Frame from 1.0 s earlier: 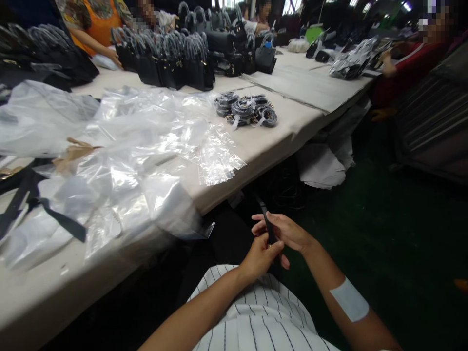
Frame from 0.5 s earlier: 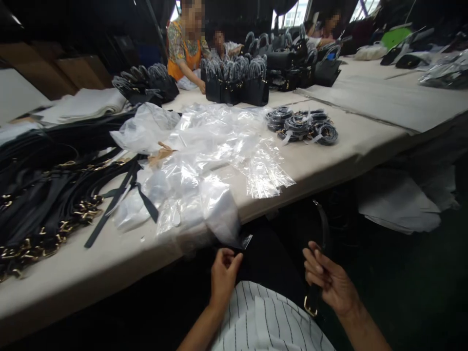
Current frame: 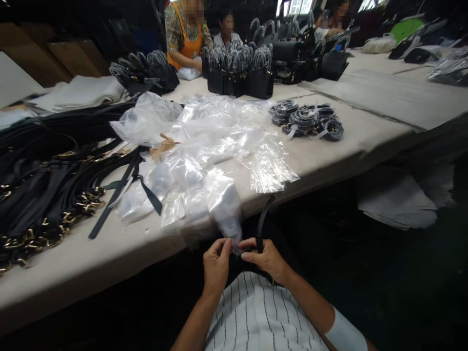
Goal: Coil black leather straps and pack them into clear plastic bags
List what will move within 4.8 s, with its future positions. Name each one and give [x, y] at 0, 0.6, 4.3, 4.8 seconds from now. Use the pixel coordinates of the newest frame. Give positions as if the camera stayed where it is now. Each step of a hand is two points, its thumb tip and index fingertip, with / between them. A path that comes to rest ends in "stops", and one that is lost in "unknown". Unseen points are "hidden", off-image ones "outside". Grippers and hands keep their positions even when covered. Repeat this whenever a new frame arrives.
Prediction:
black leather strap with gold clasps: [260, 237] [267, 242] [202, 176] [445, 197]
left hand: [231, 238]/[233, 245] [233, 257]/[246, 260] unknown
right hand: [241, 254]/[239, 245] [249, 251]/[256, 264] [188, 137]/[187, 141] [408, 236]/[300, 244]

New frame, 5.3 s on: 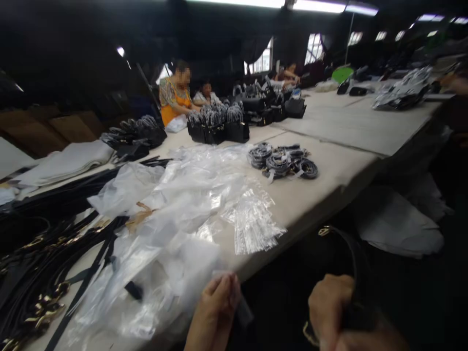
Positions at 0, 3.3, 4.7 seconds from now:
black leather strap with gold clasps: [360, 283] [287, 286] [289, 335]
narrow clear plastic sleeve: [235, 297] [255, 294] [254, 295]
left hand: [231, 278]/[229, 278] [263, 284]/[256, 289] [258, 285]/[254, 293]
right hand: [330, 325]/[340, 337] [293, 283]/[276, 276] [296, 341]/[280, 338]

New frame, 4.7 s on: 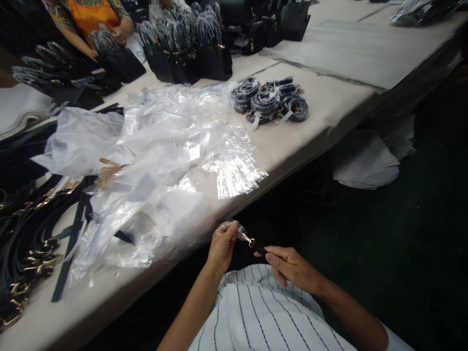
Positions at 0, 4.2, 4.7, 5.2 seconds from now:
black leather strap with gold clasps: [262, 251] hidden hidden [256, 229]
narrow clear plastic sleeve: [234, 229] hidden hidden [252, 220]

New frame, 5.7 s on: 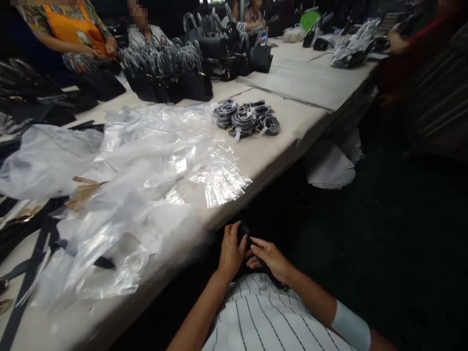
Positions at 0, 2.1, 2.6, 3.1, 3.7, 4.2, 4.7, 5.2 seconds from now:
black leather strap with gold clasps: [247, 242] hidden hidden [277, 245] [280, 248] [336, 226] [368, 217] [322, 229]
narrow clear plastic sleeve: [242, 229] hidden hidden [268, 231] [265, 223] [303, 198] [341, 204] [307, 213]

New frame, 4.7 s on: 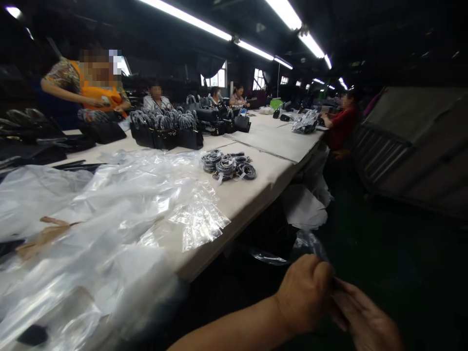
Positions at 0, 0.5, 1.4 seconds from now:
black leather strap with gold clasps: [322, 255] [292, 272] [290, 319]
narrow clear plastic sleeve: [301, 244] [279, 255] [277, 274]
left hand: [336, 287]/[334, 284] [305, 310]/[307, 305] [283, 306]/[288, 312]
right hand: [326, 294]/[321, 282] [300, 305]/[298, 298] [292, 324]/[285, 329]

